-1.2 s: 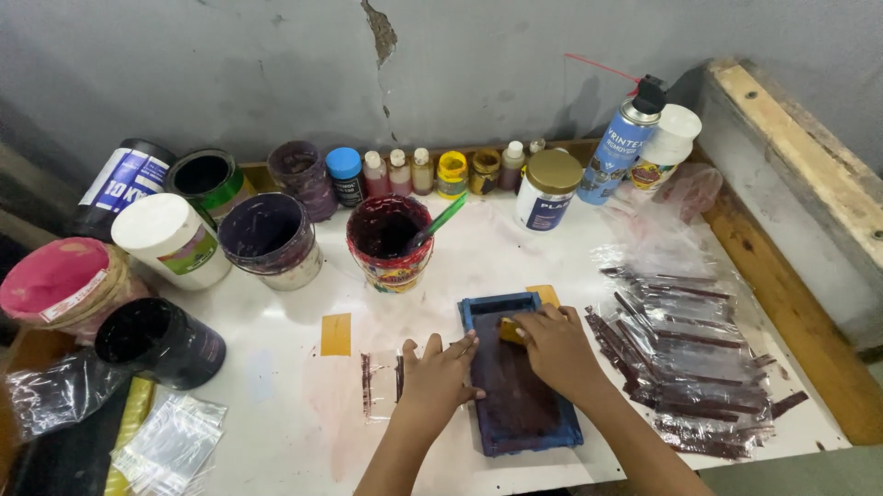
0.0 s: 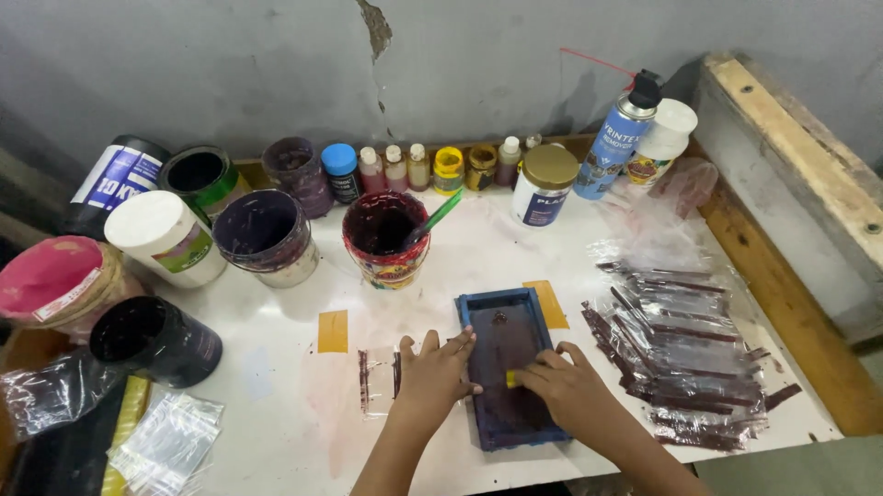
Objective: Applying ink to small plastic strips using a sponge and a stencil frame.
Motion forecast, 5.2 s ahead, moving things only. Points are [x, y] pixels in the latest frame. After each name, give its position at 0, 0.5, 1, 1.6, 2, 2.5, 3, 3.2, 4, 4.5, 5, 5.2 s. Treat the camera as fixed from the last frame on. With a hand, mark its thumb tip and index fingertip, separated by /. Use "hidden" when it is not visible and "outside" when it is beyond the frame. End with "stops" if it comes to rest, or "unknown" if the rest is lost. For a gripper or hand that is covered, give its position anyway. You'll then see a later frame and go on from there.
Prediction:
yellow sponge squeegee: [515, 378] [499, 327] [521, 404] [518, 398] [506, 335] [516, 363] [522, 378] [512, 340] [515, 360] [512, 351] [515, 380] [522, 387]
right hand: [549, 381]/[517, 380] [512, 332]/[502, 327] [542, 406]/[520, 395] [543, 396]/[519, 391] [528, 335]/[507, 329] [541, 360]/[518, 354] [550, 376]/[520, 370] [535, 342]/[512, 335] [538, 363]/[517, 355] [536, 350]/[513, 343] [537, 379]/[516, 376] [543, 383]/[523, 379]

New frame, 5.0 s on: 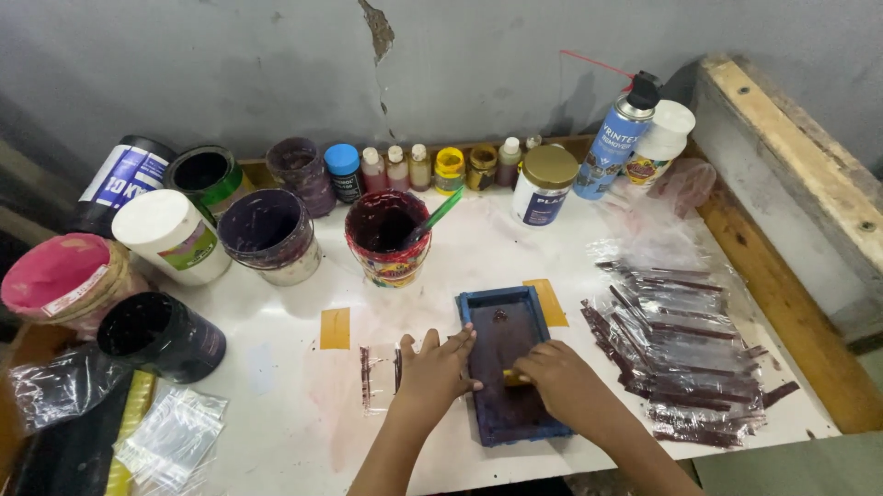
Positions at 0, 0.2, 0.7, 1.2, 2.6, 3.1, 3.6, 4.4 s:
yellow sponge squeegee: [515, 376] [521, 383] [523, 404] [529, 413] hidden hidden [344, 465] [327, 433]
blue stencil frame: [513, 365] [513, 365] [511, 365] [514, 363] hidden hidden [316, 407] [308, 376]
clear plastic strip with dark ink stripes: [382, 378] [382, 378] [382, 378] [382, 378] [382, 378] [452, 367] [449, 369] [443, 369]
left hand: [479, 385]/[471, 332] [478, 385]/[471, 333] [478, 385]/[472, 332] [484, 394]/[461, 379] unknown
right hand: [537, 375]/[515, 373] [542, 379]/[522, 375] [546, 409]/[524, 405] [537, 436]/[532, 417] [565, 383]/[565, 352] [569, 372]/[574, 366] [565, 370]/[570, 364] [559, 339]/[557, 333]

